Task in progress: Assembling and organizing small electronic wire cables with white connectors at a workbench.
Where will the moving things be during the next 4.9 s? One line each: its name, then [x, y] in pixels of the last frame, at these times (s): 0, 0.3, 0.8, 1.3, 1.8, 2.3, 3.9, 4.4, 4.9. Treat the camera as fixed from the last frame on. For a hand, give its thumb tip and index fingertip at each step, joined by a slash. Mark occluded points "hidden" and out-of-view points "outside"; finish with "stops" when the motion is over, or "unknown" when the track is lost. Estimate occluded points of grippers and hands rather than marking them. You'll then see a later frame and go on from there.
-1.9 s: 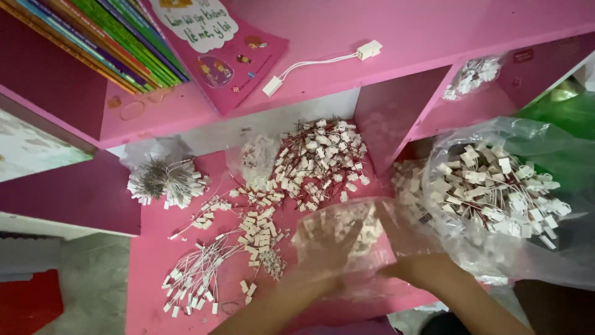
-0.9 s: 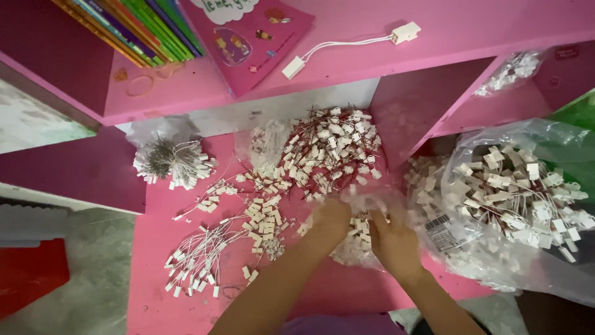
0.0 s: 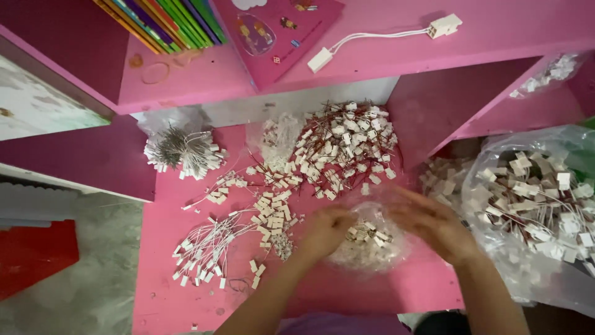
small clear bag of cream connector housings: [366, 239] [360, 239] [367, 226] [358, 238] [362, 239] [360, 237] [374, 225] stops
left hand: [357, 224]/[354, 222] [338, 204]/[343, 209] [312, 202]/[326, 208] [323, 218]/[327, 211] [329, 219]/[322, 213] [326, 237]/[327, 244] [293, 215]/[288, 201] [303, 218]/[306, 206] [308, 206]/[306, 203]
right hand: [405, 210]/[393, 195] [396, 231]/[404, 210] [417, 223]/[404, 219] [383, 229]/[389, 217] [393, 204]/[387, 204] [386, 264]/[391, 256] [594, 162]/[536, 151] [332, 209]/[322, 214] [336, 217]/[330, 215]

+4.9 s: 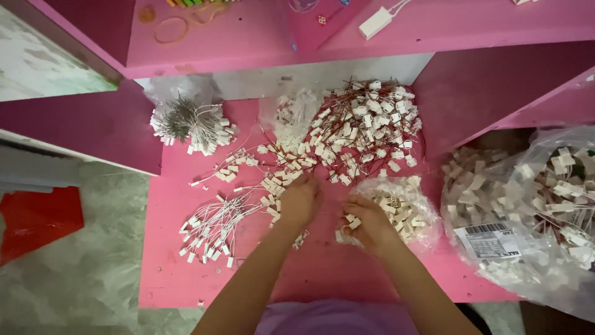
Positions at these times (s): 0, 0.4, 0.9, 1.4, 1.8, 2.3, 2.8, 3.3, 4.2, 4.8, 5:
small clear bag of cream connector housings: [398, 212] [398, 212] [398, 212] [398, 212] [398, 212] [387, 197] stops
red and black wire cable with white plug: hidden hidden hidden hidden hidden [345, 202] [339, 180] [338, 204] [315, 236] [304, 240] [305, 238]
cream connector housing: hidden hidden hidden hidden hidden hidden hidden hidden [338, 260] [341, 273] [353, 267]
left hand: [319, 191]/[316, 188] [322, 179]/[321, 177] [336, 187]/[338, 190] [339, 176]/[341, 174] [325, 173]/[328, 172] [345, 192]/[346, 191] [331, 175]/[340, 171] [315, 195]/[326, 199] [310, 229]/[318, 233] [300, 225]/[301, 228] [296, 226]/[296, 228]
right hand: [348, 205]/[342, 202] [361, 208]/[354, 205] [356, 205]/[353, 184] [361, 197]/[358, 199] [353, 250]/[351, 247] [350, 228]/[342, 212] [365, 212]/[365, 219] [355, 224]/[358, 223] [326, 245]/[326, 252] [310, 258]/[315, 238] [324, 248]/[323, 238]

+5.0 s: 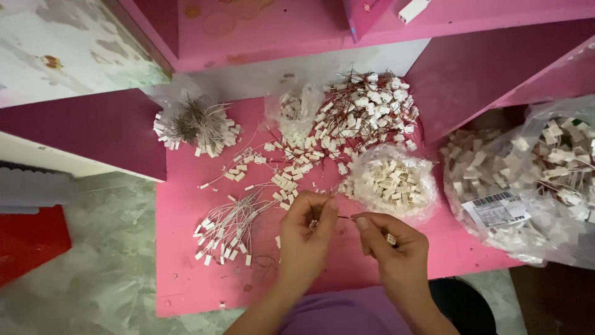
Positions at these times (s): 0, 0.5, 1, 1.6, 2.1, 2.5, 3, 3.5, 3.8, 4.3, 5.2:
red and black wire cable with white plug: [341, 218] [350, 223] [327, 223] [338, 233] [334, 234] [335, 225] [332, 224] [334, 223] [335, 223] [339, 219] [341, 211]
cream connector housing: [390, 239] [389, 229] [351, 219] [353, 227] [347, 233] [343, 223] [339, 226] [345, 221] [344, 220] [349, 214] [350, 209]
left hand: [334, 206]/[333, 208] [345, 231]/[344, 232] [321, 230]/[322, 234] [329, 240]/[324, 243] [326, 241]/[319, 244] [330, 230]/[325, 238] [328, 225]/[326, 228] [316, 189]/[315, 188] [316, 188]/[317, 187] [333, 193]/[333, 190] [341, 217]/[341, 205]
right hand: [360, 226]/[356, 217] [364, 218]/[360, 223] [358, 218]/[343, 204] [366, 223]/[348, 221] [349, 233]/[337, 231] [347, 226]/[336, 224] [343, 225]/[339, 224] [349, 216]/[346, 217] [348, 213]/[347, 218] [350, 205]/[346, 210] [360, 205]/[355, 206]

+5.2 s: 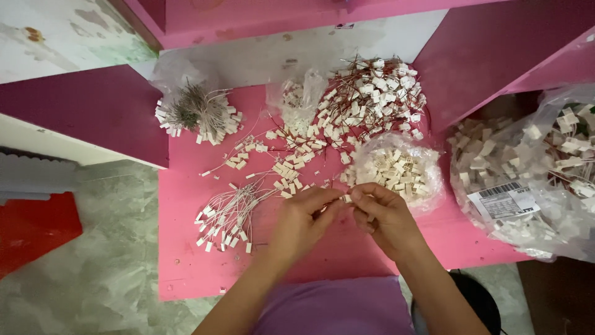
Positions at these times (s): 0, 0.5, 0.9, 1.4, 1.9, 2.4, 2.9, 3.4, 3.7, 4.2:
red and black wire cable with white plug: [338, 200] [334, 208] [330, 209] [328, 212] [325, 217] [327, 221] [332, 218] [331, 213] [331, 215] [327, 218]
cream connector housing: [348, 198] [341, 206] [338, 207] [334, 209] [335, 215] [335, 219] [342, 216] [341, 211] [340, 212] [334, 217]
left hand: [337, 207]/[338, 194] [330, 212]/[333, 201] [329, 214]/[330, 200] [330, 220]/[330, 208] [327, 223]/[328, 208] [326, 226]/[327, 211] [324, 221]/[329, 210] [330, 222]/[334, 204] [330, 221]/[333, 203] [330, 224]/[329, 211]
right hand: [358, 194]/[354, 195] [352, 199]/[347, 202] [350, 201]/[347, 203] [344, 202]/[342, 208] [347, 212]/[344, 213] [347, 213]/[345, 218] [352, 210]/[349, 213] [352, 205]/[348, 209] [350, 207]/[347, 211] [346, 211]/[345, 215]

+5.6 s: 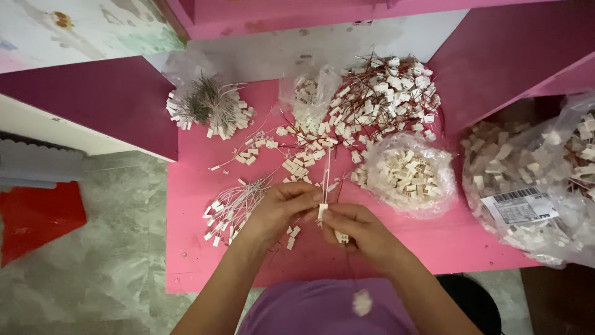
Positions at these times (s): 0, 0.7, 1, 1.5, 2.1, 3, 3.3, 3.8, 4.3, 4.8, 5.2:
red and black wire cable with white plug: [353, 274] [369, 252] [384, 256] [354, 250] [358, 249] [365, 246] [374, 239] [377, 239] [364, 249] [363, 247] [360, 244]
white two-wire cable with white plug: [325, 186] [339, 192] [348, 201] [343, 210] [340, 217] [334, 232] [340, 224] [340, 224] [336, 236] [317, 232] [318, 232]
cream connector housing: [341, 236] [372, 225] [387, 217] [377, 221] [376, 224] [385, 219] [396, 212] [398, 212] [380, 222] [376, 224] [376, 223]
left hand: [317, 196]/[324, 200] [326, 186]/[331, 187] [344, 209]/[347, 201] [339, 206]/[343, 205] [338, 208]/[346, 211] [315, 216]/[337, 218] [313, 249]/[330, 216] [313, 250]/[332, 206] [339, 219]/[347, 213] [331, 209]/[337, 217] [336, 207]/[332, 230]
right hand: [326, 214]/[315, 223] [352, 206]/[340, 202] [369, 194]/[347, 187] [372, 194]/[360, 192] [366, 198]/[362, 202] [373, 193]/[369, 197] [387, 186]/[381, 191] [389, 187]/[386, 192] [369, 195]/[371, 205] [363, 199]/[365, 212] [363, 198]/[362, 205]

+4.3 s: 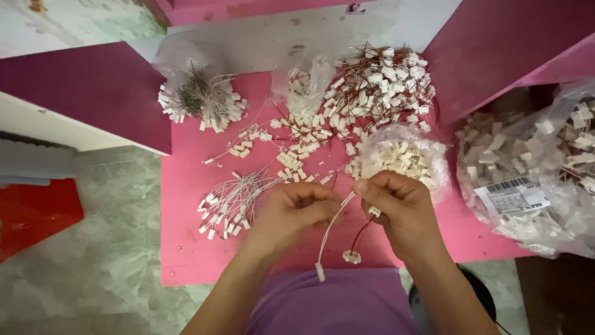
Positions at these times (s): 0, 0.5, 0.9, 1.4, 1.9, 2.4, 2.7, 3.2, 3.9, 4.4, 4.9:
red and black wire cable with white plug: [358, 238] [357, 237] [354, 234] [354, 232] [350, 229] [350, 246] [343, 245] [339, 197] [337, 201] hidden hidden
white two-wire cable with white plug: [330, 226] [311, 222] [311, 221] [314, 222] [341, 203] [341, 199] [338, 199] [345, 208] [343, 208] [339, 204] [346, 199]
cream connector housing: [375, 211] [370, 214] [370, 212] [371, 212] [382, 208] [376, 220] [371, 221] [358, 197] [357, 196] [350, 200] [352, 198]
left hand: [333, 209]/[341, 203] [325, 199]/[331, 207] [330, 197]/[326, 220] [329, 196]/[330, 219] [330, 216]/[333, 213] [342, 207]/[341, 195] [334, 201]/[336, 203] [337, 209]/[331, 214] [331, 210]/[325, 213] [329, 210]/[324, 208] [343, 205]/[333, 203]
right hand: [363, 185]/[365, 195] [357, 189]/[359, 202] [357, 187]/[356, 194] [358, 186]/[360, 195] [378, 181]/[368, 181] [367, 190]/[360, 192] [360, 193]/[353, 195] [369, 179]/[358, 187] [366, 187]/[357, 185] [359, 191]/[351, 189] [355, 190]/[346, 188]

